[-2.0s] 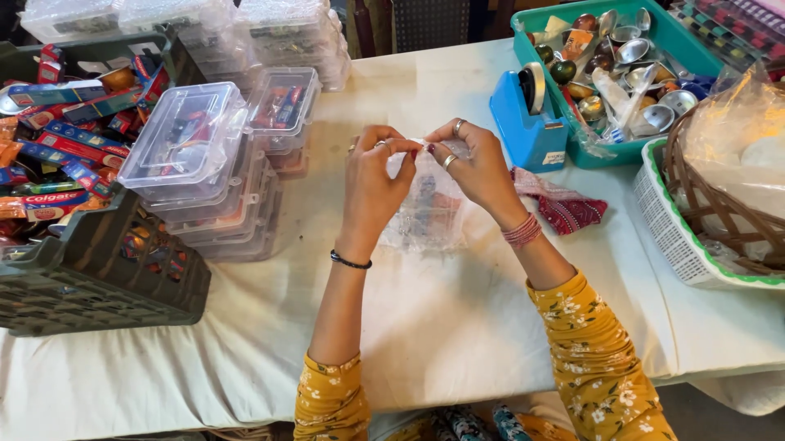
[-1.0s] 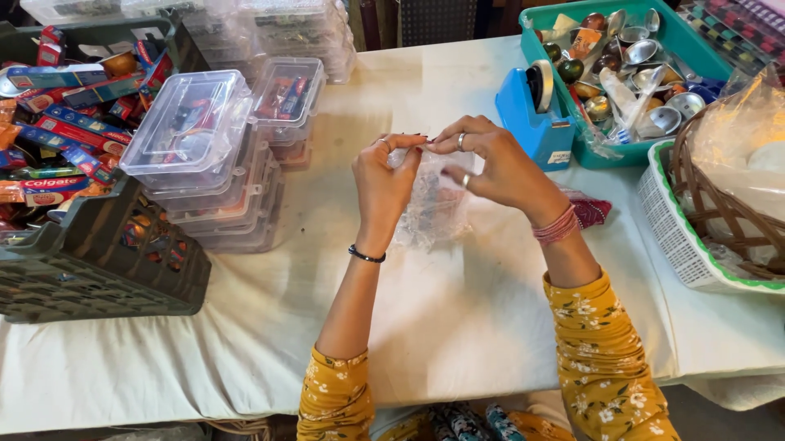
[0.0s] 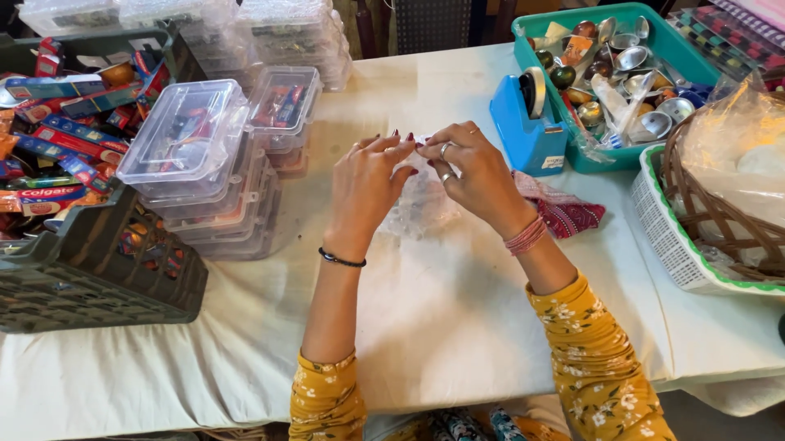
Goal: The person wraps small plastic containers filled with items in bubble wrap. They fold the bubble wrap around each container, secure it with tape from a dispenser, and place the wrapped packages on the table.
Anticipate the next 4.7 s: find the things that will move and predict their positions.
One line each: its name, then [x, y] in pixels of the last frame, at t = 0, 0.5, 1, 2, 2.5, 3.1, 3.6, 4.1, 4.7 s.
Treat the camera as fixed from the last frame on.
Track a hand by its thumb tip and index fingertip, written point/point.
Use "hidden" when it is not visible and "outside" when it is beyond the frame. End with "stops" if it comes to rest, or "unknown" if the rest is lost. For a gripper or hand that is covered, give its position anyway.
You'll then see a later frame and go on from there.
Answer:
strip of clear tape: hidden hidden hidden [552, 111] [551, 119] [550, 124] [550, 125] [553, 128] [557, 121]
right hand: [432, 162]/[421, 152] [442, 158]/[441, 144] [574, 113]/[570, 114] [562, 112]/[560, 111] [567, 125]/[565, 127] [567, 130]/[562, 133] [557, 139]/[565, 145] [552, 145]/[563, 147] [566, 134]/[566, 132]

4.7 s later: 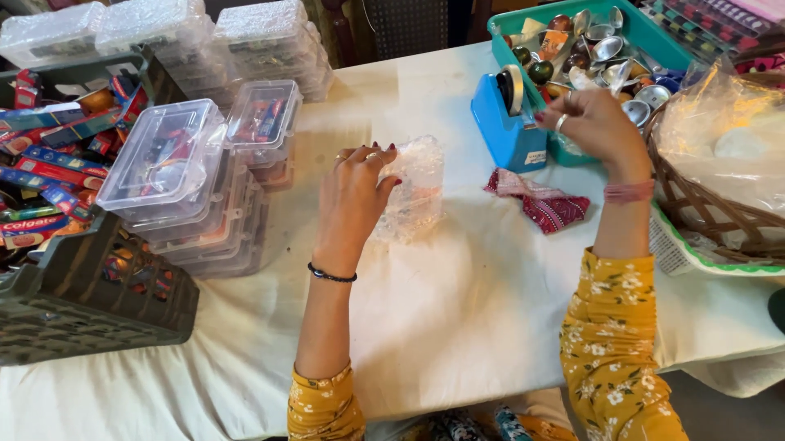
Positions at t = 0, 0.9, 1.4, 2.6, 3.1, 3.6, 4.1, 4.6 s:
strip of clear tape: [535, 119] [408, 154] [408, 157] [405, 158] hidden hidden hidden hidden
left hand: [393, 180]/[391, 152] [403, 181]/[398, 162] [407, 187]/[401, 169] [410, 187]/[398, 148] [409, 189]/[409, 152] stops
right hand: [545, 130]/[545, 129] [416, 154]/[420, 157] [417, 158]/[423, 160] [413, 165]/[456, 180] [421, 171]/[456, 180] [432, 183]/[452, 181] [418, 167]/[452, 149] [421, 180]/[450, 151]

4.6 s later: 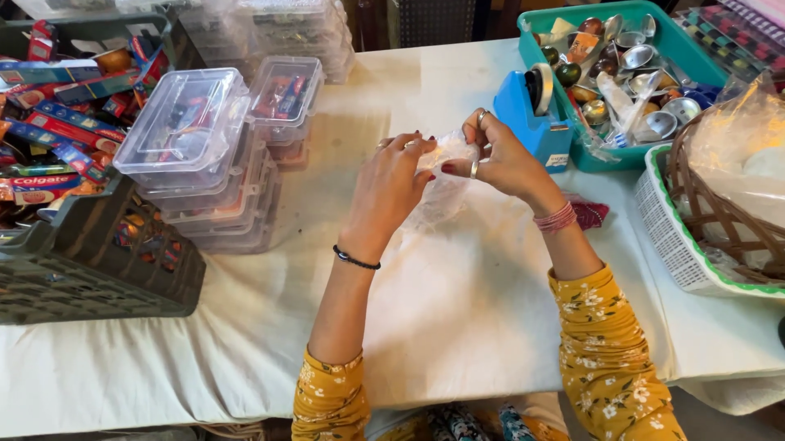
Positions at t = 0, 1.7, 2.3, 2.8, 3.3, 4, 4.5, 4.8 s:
bubble-wrapped plastic container: [442, 180] [445, 181] [448, 180] [421, 168] [388, 118] [447, 162] [437, 190] [435, 188]
left hand: [428, 176]/[429, 145] [439, 186]/[436, 135] [443, 186]/[435, 133] [424, 172]/[400, 134] [338, 119]/[314, 93] [447, 182]/[416, 97] [431, 173]/[428, 153] [416, 142]/[416, 143]

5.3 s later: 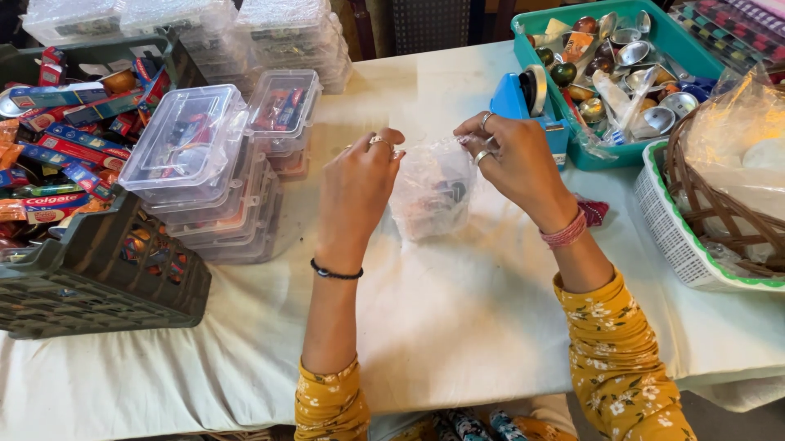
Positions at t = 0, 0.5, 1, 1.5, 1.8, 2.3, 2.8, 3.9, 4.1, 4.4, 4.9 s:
left hand: [402, 154]/[398, 141] [413, 160]/[371, 104] [444, 182]/[430, 152] [449, 172]/[437, 163] [435, 156]/[422, 148] [433, 160]/[422, 155] [432, 155]/[413, 137] [437, 154]/[424, 142] stops
right hand: [466, 142]/[463, 133] [471, 138]/[472, 131] [466, 140]/[465, 131] [463, 143]/[473, 133] [473, 163]/[472, 136] [453, 167]/[456, 129] [435, 154]/[438, 119] [518, 174]/[528, 140] [496, 185]/[514, 163] [457, 206]/[493, 191] [466, 177]/[484, 174]

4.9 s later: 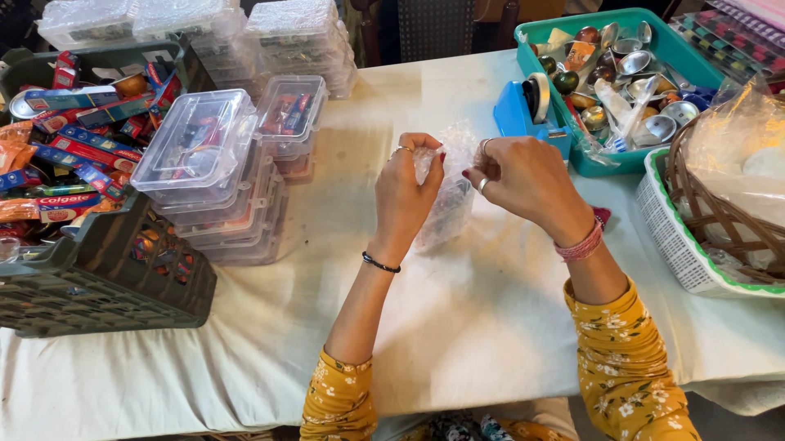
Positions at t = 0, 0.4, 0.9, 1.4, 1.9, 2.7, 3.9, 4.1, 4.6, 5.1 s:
left hand: [439, 156]/[429, 146] [431, 155]/[423, 145] [434, 156]/[426, 145] [435, 157]/[427, 145] [436, 159]/[427, 147] [413, 145]/[406, 126] [451, 172]/[445, 153] [444, 164]/[446, 153] [443, 157]/[441, 152] [430, 156]/[427, 153]
right hand: [470, 178]/[487, 175] [466, 176]/[477, 172] [462, 169]/[482, 152] [463, 160]/[467, 163] [460, 181]/[462, 172] [441, 167]/[443, 154] [461, 159]/[462, 152] [461, 161]/[463, 150] [460, 160]/[470, 141] [483, 156]/[453, 142]

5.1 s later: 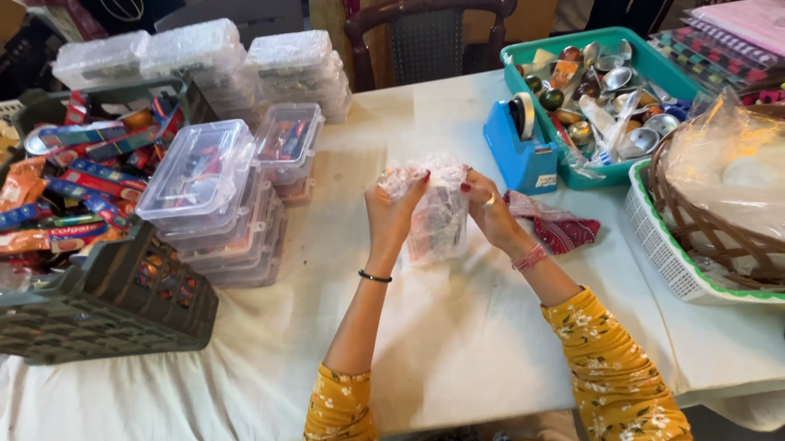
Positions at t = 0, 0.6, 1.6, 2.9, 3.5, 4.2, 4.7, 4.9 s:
left hand: [424, 177]/[421, 174] [417, 179]/[419, 174] [435, 183]/[439, 167] [427, 184]/[428, 176] [429, 179]/[431, 178] [415, 181]/[423, 171] [380, 184]/[386, 149] [239, 166]/[252, 119]
right hand: [474, 175]/[446, 162] [436, 203]/[439, 180] [448, 187]/[446, 167] [445, 182]/[442, 175] [442, 187]/[437, 171] [447, 193]/[434, 175] stops

